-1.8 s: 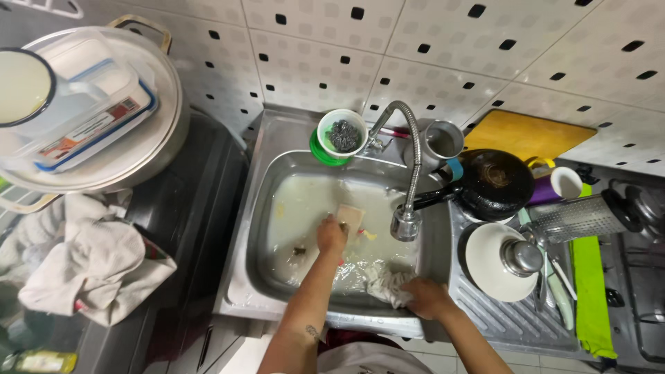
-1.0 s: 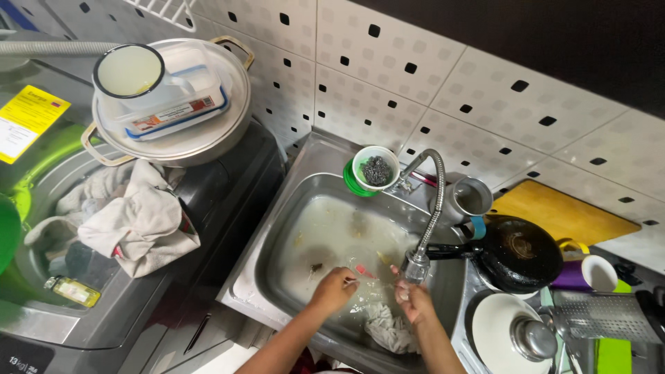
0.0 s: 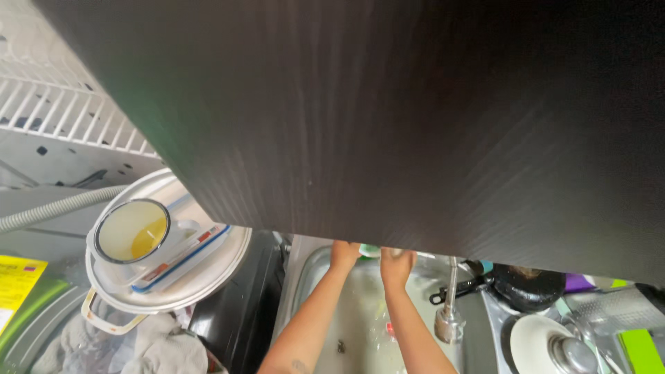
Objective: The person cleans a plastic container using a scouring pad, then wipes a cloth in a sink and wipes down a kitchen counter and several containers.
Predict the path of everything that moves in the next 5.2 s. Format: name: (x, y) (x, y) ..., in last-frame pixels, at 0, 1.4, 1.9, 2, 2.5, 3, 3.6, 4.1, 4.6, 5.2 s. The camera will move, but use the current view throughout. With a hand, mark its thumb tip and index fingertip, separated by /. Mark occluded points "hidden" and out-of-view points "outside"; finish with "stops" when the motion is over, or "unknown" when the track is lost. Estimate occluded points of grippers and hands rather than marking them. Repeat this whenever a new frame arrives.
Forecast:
white plastic dish soap tub: (371, 250) (358, 284) (353, 272) (362, 273) (373, 278) (351, 293) (358, 238) (309, 232) (311, 236) hidden
round green lid: (379, 257) (379, 257) (379, 257) (379, 257) (379, 257) (379, 257) (379, 257) (379, 257) (372, 246) (334, 229)
steel wool scourer: hidden (382, 342) (393, 344) (383, 347) (362, 327) (350, 291) (346, 230) (295, 230) (301, 233) hidden
beige sponge: (395, 251) (396, 360) (407, 362) (399, 359) (380, 326) (360, 305) (363, 241) (314, 236) (317, 242) hidden
small white dishcloth: outside outside outside outside outside outside outside (441, 372) (441, 372) outside
left hand: (358, 235)/(354, 233) (330, 290)/(328, 288) (333, 288)/(327, 277) (340, 289)/(334, 276) (345, 294)/(339, 278) (343, 304)/(337, 304) (345, 241)/(339, 242) (298, 244)/(295, 244) (300, 245)/(294, 245) (324, 226)/(309, 227)
right hand: (385, 243)/(397, 235) (395, 359)/(390, 342) (400, 360)/(401, 344) (395, 359)/(393, 344) (376, 335)/(381, 313) (366, 306)/(362, 274) outside/(449, 367) (369, 264)/(360, 268) (373, 260)/(378, 255) (337, 225)/(349, 217)

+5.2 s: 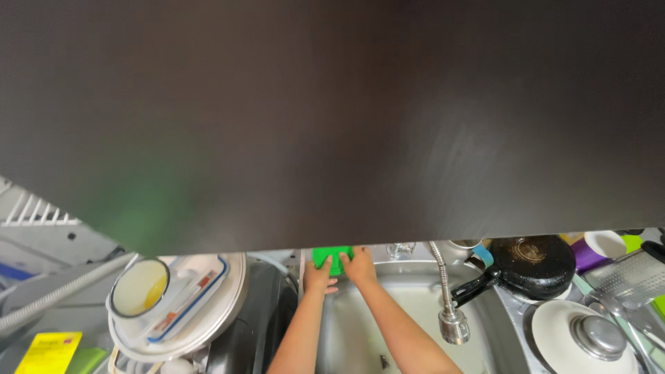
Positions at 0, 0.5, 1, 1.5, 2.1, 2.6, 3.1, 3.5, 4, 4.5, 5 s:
round green lid: (332, 259) (324, 266) (322, 247) stops
small white dishcloth: outside outside outside outside outside outside outside outside outside outside (478, 367)
left hand: (328, 256)/(315, 260) (315, 254)/(302, 256) (379, 331)/(380, 326) outside/(377, 366) outside outside outside/(434, 361) (457, 372)/(454, 359) (475, 360)/(470, 359) (458, 357)/(452, 339) (454, 370)/(453, 353)
right hand: (341, 252)/(352, 242) outside outside (458, 346)/(469, 328) (401, 356)/(388, 339) (408, 354)/(403, 347) (422, 243)/(422, 230) (417, 259)/(410, 242) (471, 355)/(465, 354) (491, 342)/(491, 340) (481, 338)/(487, 336)

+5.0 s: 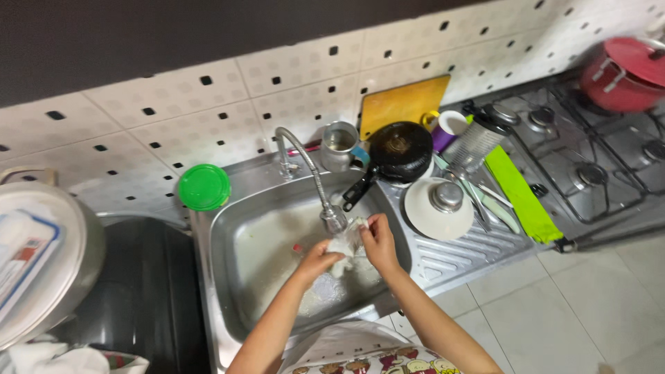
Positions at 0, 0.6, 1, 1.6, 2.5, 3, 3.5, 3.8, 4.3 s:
small white dishcloth: (347, 247) (374, 259) (350, 256) (345, 253) (370, 250) (353, 267) (357, 264) (379, 234) (350, 252)
left hand: (345, 259)/(344, 246) (341, 261)/(335, 258) (354, 266)/(350, 258) (331, 232)/(338, 237) (345, 266)/(335, 266) (356, 250)/(353, 242) (349, 270)/(346, 253) (356, 261)/(346, 263) (342, 233)/(342, 232)
right hand: (363, 227)/(367, 224) (407, 230)/(409, 218) (352, 265)/(357, 262) (353, 245)/(352, 234) (400, 218)/(402, 207) (356, 251)/(357, 250) (351, 243)/(353, 243) (406, 210)/(408, 208) (364, 243)/(367, 234)

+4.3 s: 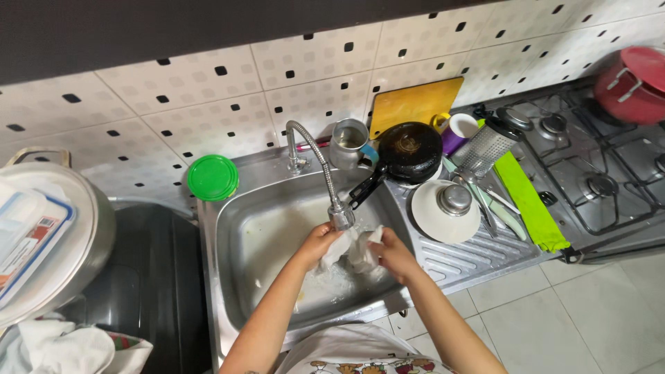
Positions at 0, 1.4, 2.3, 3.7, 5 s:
small white dishcloth: (351, 250) (360, 242) (294, 241) (299, 250) (313, 251)
left hand: (344, 231)/(345, 230) (355, 251)/(353, 245) (277, 239)/(292, 225) (291, 261)/(282, 243) (308, 251)/(309, 248)
right hand: (366, 242)/(369, 233) (389, 253)/(387, 240) (300, 162)/(302, 154) (307, 265)/(301, 234) (311, 273)/(315, 262)

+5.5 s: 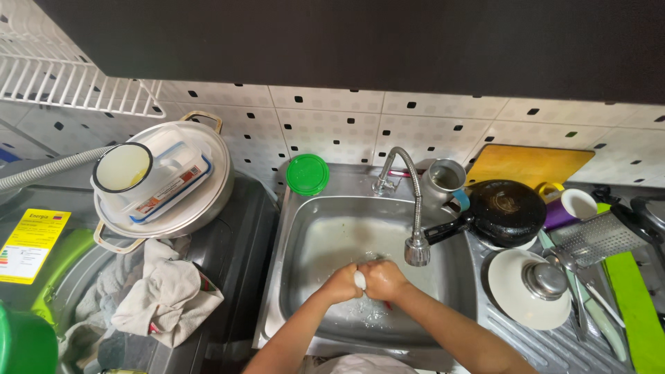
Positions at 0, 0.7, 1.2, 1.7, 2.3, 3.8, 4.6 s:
small white dishcloth: (359, 279) (370, 181) (354, 185) (352, 191) (293, 211) (567, 373) (550, 351)
left hand: (363, 293)/(361, 277) (332, 262)/(333, 263) (317, 250)/(324, 259) (296, 262)/(301, 261) (265, 253)/(274, 254) (341, 304)/(345, 306) (318, 303)/(319, 301)
right hand: (360, 282)/(363, 276) (372, 178)/(371, 185) (352, 191)/(358, 175) (347, 196)/(358, 184) (285, 226)/(287, 209) outside/(566, 358) outside/(558, 349)

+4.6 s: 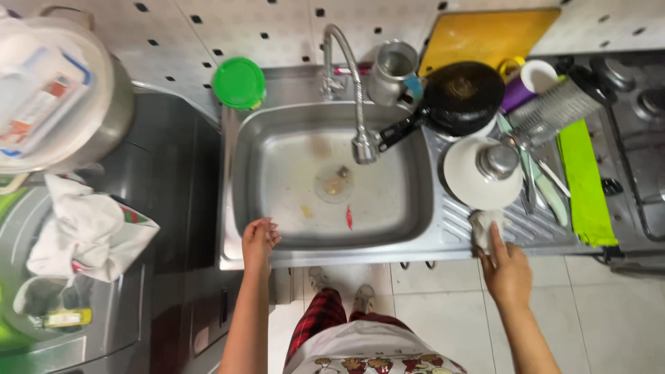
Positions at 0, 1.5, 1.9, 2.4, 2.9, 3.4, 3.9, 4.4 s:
red food scrap: (349, 217) (349, 217) (349, 217) (349, 217) (349, 217) (356, 215) (335, 183) (324, 182)
left hand: (266, 221)/(268, 219) (287, 212)/(280, 210) (288, 213)/(283, 212) (289, 214)/(286, 214) (290, 215)/(289, 216) (292, 215)/(291, 217) stops
right hand: (477, 253)/(493, 225) (332, 196)/(334, 191) (326, 191)/(334, 189) (335, 175)/(343, 203) (336, 174)/(341, 193) (355, 208)/(367, 204) (342, 194)/(342, 189) (328, 187)/(332, 184)

